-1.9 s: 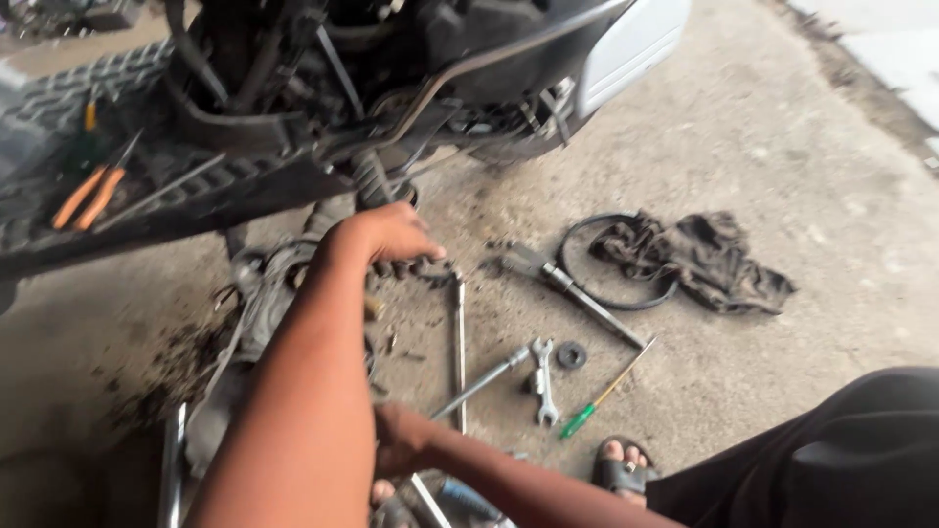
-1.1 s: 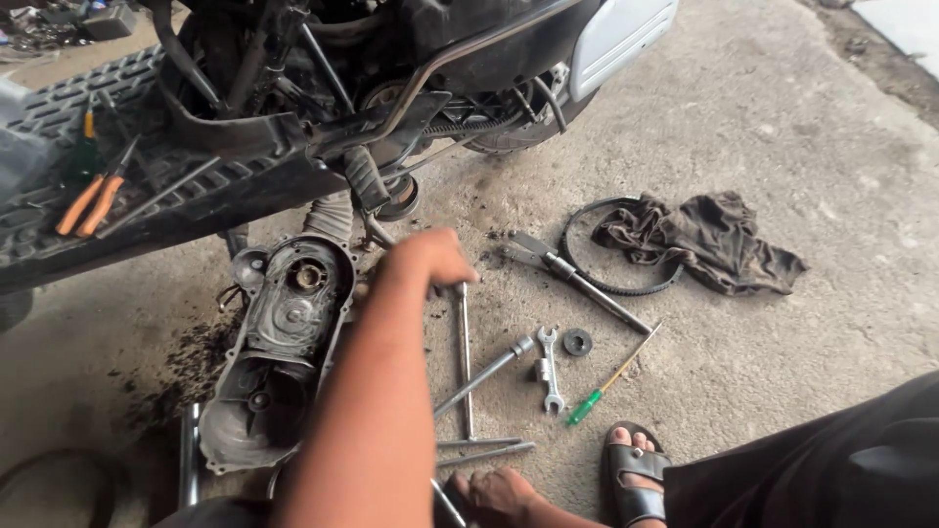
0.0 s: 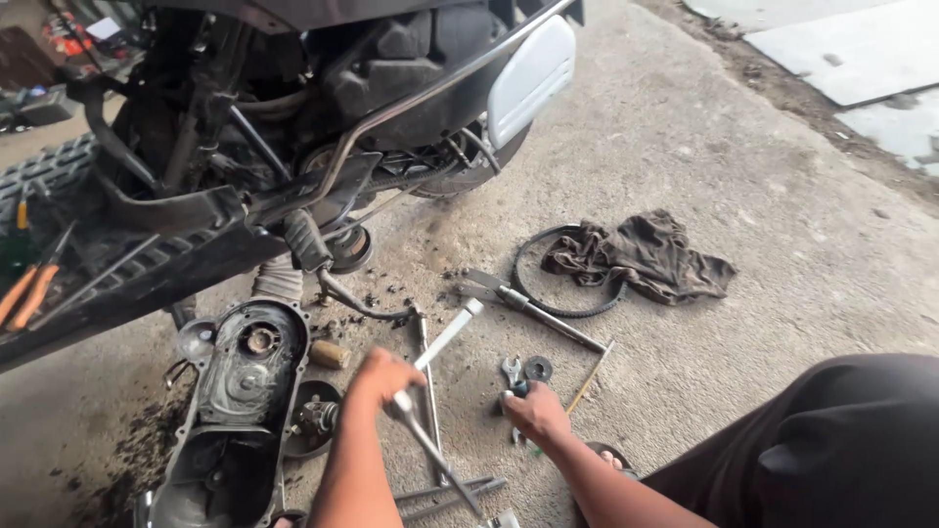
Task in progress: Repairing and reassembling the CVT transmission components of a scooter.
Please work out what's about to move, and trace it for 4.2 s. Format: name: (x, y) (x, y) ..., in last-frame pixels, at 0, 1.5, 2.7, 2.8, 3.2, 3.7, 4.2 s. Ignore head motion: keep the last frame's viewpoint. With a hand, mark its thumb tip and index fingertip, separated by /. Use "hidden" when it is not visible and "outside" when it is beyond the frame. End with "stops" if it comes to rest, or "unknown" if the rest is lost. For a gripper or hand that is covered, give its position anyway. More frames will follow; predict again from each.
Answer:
ratchet wrench with long extension bar: (427, 444) (418, 383) (424, 313) (425, 312) (411, 320) (397, 324) (419, 303)
chrome socket: (472, 307) (396, 254) (364, 219) (365, 221) (356, 203) (355, 171) (341, 194)
left hand: (419, 379)/(411, 377) (377, 333)/(375, 336) (378, 294)/(382, 309) (377, 295)/(380, 310) (364, 291)/(365, 307) (355, 270)/(356, 289) (373, 274)/(379, 289)
right hand: (514, 400)/(518, 404) (514, 413)/(517, 412) (540, 274)/(540, 278) (533, 272)/(535, 278) (522, 279)/(527, 289) (521, 317)/(521, 317) (526, 261)/(537, 272)

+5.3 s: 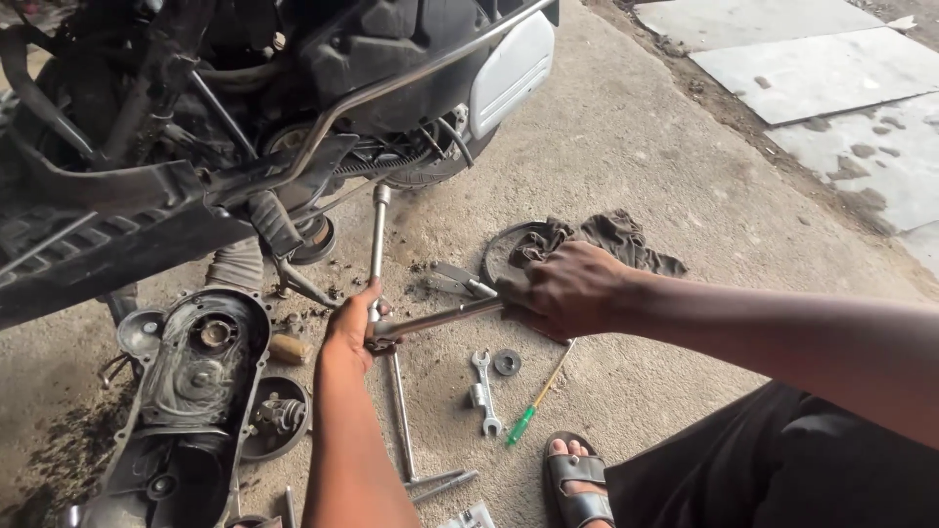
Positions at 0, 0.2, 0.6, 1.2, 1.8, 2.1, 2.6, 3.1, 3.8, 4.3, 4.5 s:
ratchet wrench with long extension bar: (433, 320) (440, 323) (449, 321) (516, 260) (497, 263) (495, 255) (454, 324) (449, 337) (457, 354) (454, 356) (448, 348)
chrome socket: (381, 194) (396, 196) (392, 172) (433, 275) (420, 292) (456, 303) stops
left hand: (380, 283)/(384, 302) (390, 287)/(394, 305) (398, 279)/(398, 297) (479, 310)/(500, 316) (480, 319)/(496, 324) (479, 315)/(498, 321) (394, 305)/(417, 324) (386, 279)/(397, 310) (404, 287)/(406, 323) (405, 277)/(408, 313) (403, 280)/(407, 307)
right hand: (510, 309)/(497, 284) (512, 316)/(526, 307) (517, 307)/(529, 326) (508, 160)/(508, 142) (477, 149)/(467, 140) (466, 140)/(460, 136) (495, 272)/(501, 276) (514, 327)/(528, 337) (533, 368)/(513, 350) (519, 374)/(497, 344) (532, 367)/(495, 337)

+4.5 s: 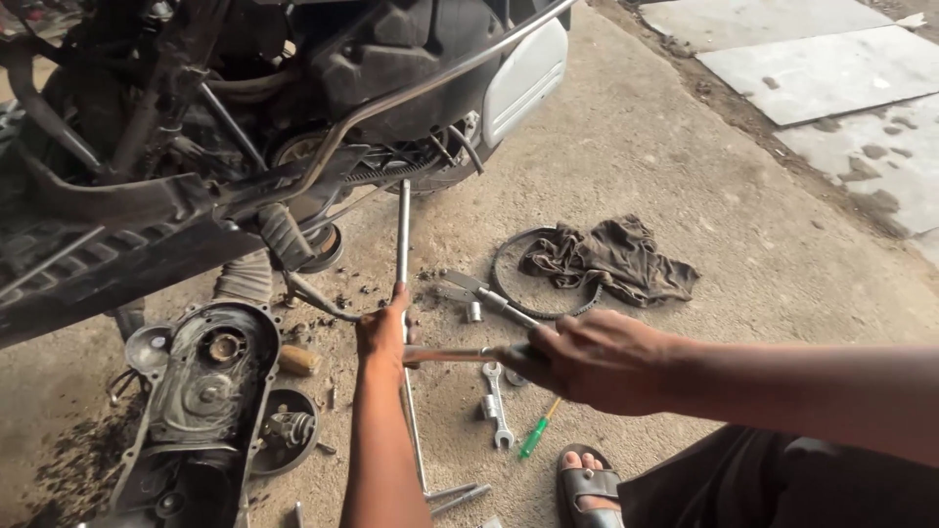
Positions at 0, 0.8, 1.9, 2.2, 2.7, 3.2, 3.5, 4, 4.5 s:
ratchet wrench with long extension bar: (453, 355) (458, 342) (459, 347) (469, 350) (472, 372) (453, 478) (451, 494) (476, 501) (476, 501)
left hand: (407, 284)/(411, 312) (402, 271)/(409, 307) (410, 275)/(405, 318) (413, 278)/(408, 321) (418, 336)/(414, 369) (397, 428)/(397, 460) (395, 454)/(393, 474) (457, 238)/(452, 183) (482, 209)/(499, 176)
right hand: (541, 376)/(503, 345) (534, 362)/(505, 341) (545, 373)/(504, 339) (521, 342)/(518, 356) (534, 340)/(552, 314) (555, 300)/(521, 279) (552, 181)/(454, 147) (543, 218)/(465, 167) (549, 239)/(478, 207)

